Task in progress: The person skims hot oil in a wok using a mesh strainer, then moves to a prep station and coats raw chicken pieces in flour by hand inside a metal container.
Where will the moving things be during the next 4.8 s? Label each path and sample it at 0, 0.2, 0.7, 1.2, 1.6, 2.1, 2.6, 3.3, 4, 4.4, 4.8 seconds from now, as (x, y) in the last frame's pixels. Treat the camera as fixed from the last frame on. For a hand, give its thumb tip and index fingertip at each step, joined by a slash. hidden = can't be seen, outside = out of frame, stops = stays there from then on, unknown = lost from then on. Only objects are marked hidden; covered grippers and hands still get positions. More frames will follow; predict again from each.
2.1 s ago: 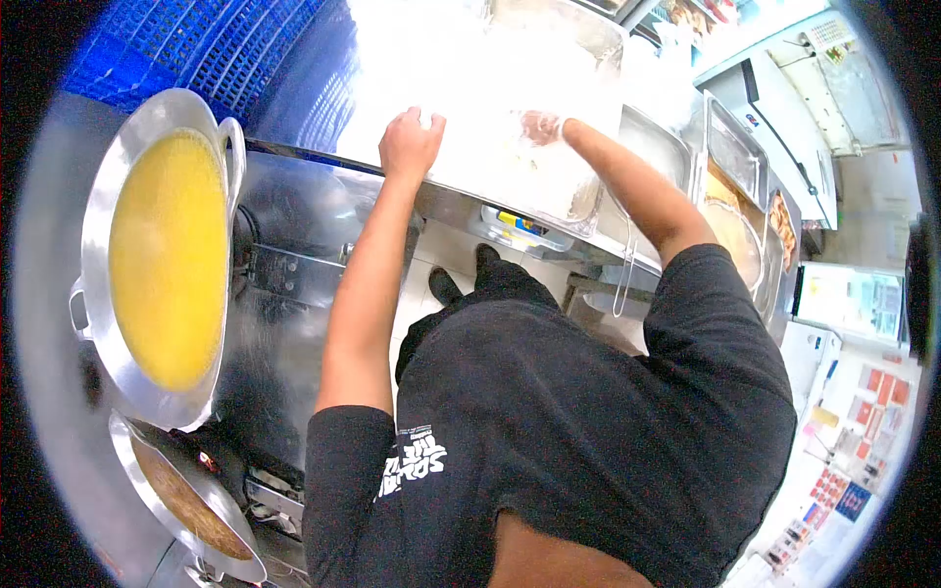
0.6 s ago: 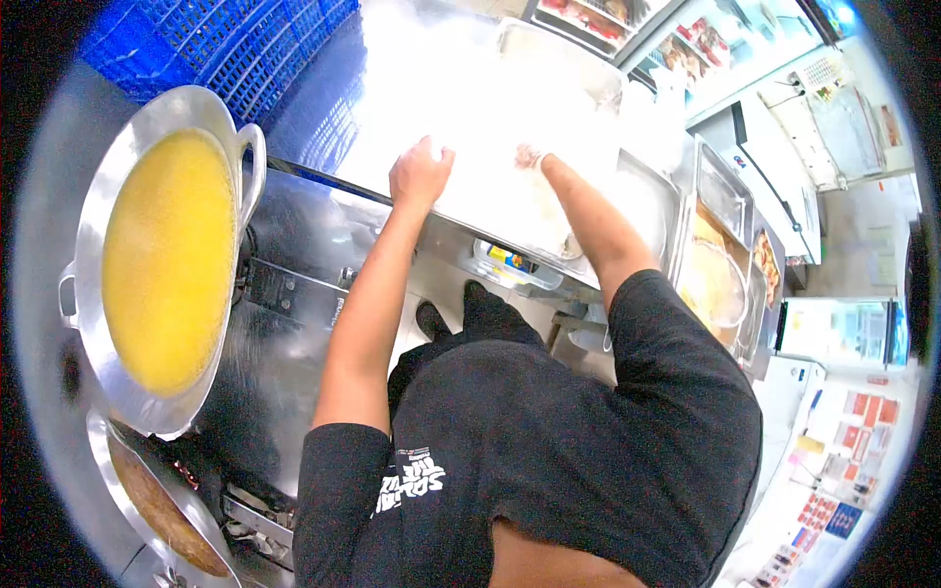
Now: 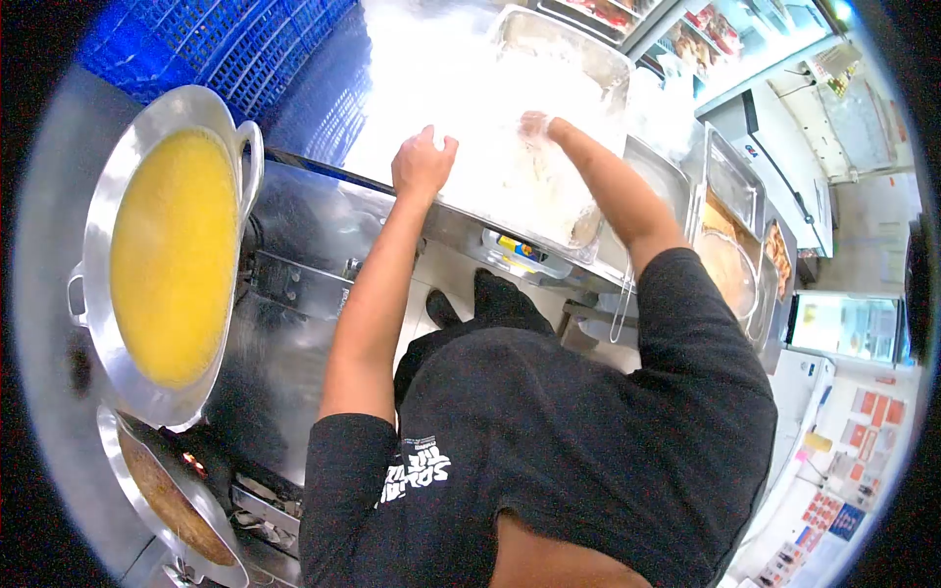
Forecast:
flour-coated chicken pieces: (529, 143) (498, 162) (522, 168) (534, 160) (531, 151) (529, 142) (515, 141) (506, 169) (540, 214) (529, 161) (504, 150)
right hand: (519, 140)/(516, 135) (481, 153)/(488, 150) (510, 170)/(494, 150) (531, 163)/(513, 138) (520, 207)/(512, 180) (515, 147)/(512, 137) (509, 160)/(505, 148) (497, 173)/(489, 155) (534, 217)/(535, 210) (517, 164)/(517, 155) (504, 156)/(499, 148)

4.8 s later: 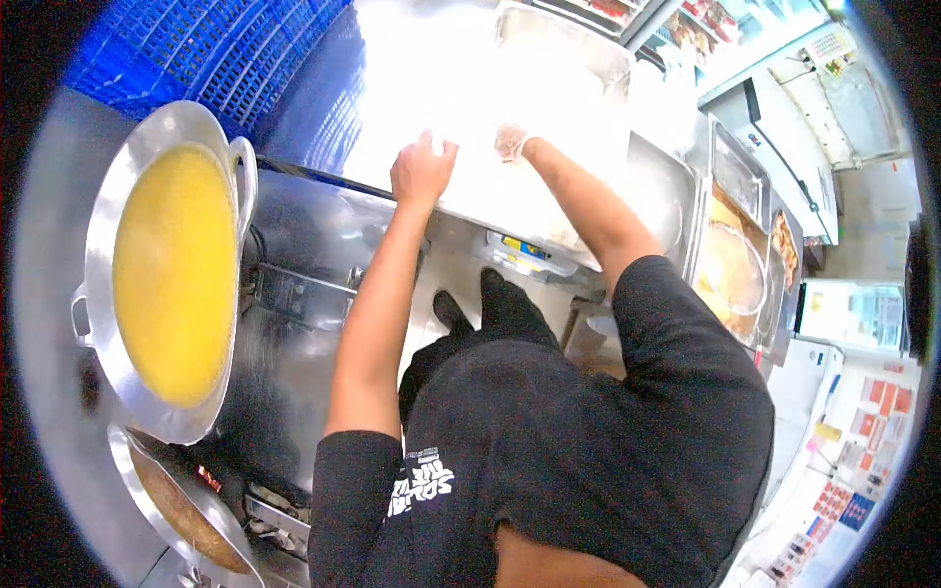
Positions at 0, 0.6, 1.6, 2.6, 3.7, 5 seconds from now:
flour-coated chicken pieces: (506, 150) (495, 168) (520, 179) (485, 179) (543, 124) (486, 183)
right hand: (506, 156)/(500, 148) (485, 169)/(479, 157) (510, 183)/(519, 182) (484, 191)/(470, 172) (541, 131)/(537, 128) (478, 190)/(473, 176)

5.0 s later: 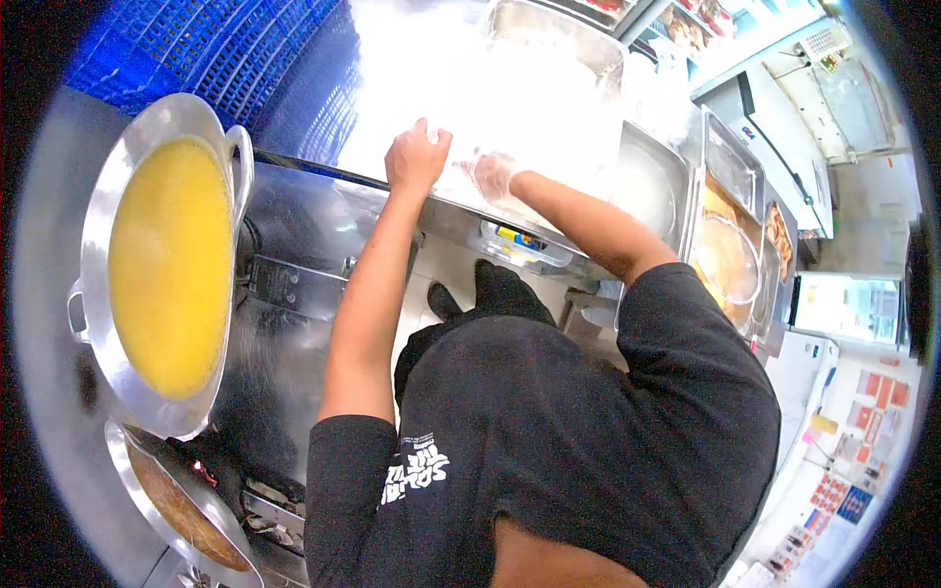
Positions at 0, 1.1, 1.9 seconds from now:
flour-coated chicken pieces: (479, 172) (518, 129) (512, 114)
right hand: (471, 178)/(466, 165) (505, 130)/(502, 124) (511, 122)/(507, 114)

